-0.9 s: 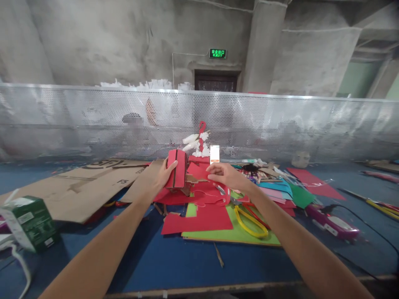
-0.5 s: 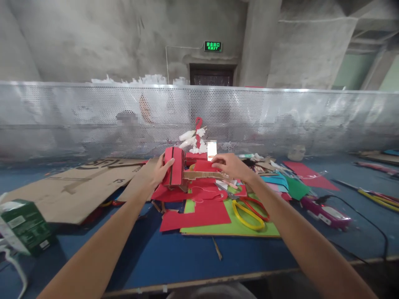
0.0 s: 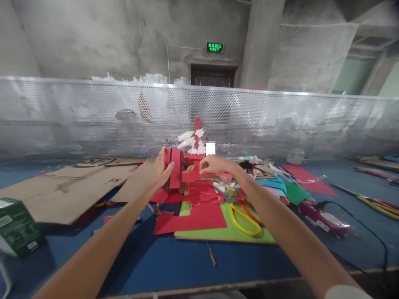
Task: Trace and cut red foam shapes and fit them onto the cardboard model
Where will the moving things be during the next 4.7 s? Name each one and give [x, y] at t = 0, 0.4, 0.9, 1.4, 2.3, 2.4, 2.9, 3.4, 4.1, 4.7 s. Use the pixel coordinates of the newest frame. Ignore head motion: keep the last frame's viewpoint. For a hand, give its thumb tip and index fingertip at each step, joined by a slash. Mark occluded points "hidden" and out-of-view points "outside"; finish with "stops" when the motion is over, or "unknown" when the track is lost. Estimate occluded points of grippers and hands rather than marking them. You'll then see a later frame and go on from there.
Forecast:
left hand: [172, 162]/[165, 147] [176, 165]/[167, 147] [181, 169]/[172, 147] stops
right hand: [202, 173]/[203, 174] [201, 174]/[202, 175] [200, 176]/[202, 176] [198, 176]/[196, 175] [188, 176]/[186, 177] [188, 177]/[187, 177] [187, 178]/[186, 177] [192, 179]/[187, 175] [202, 178]/[199, 176] [203, 179]/[199, 176]

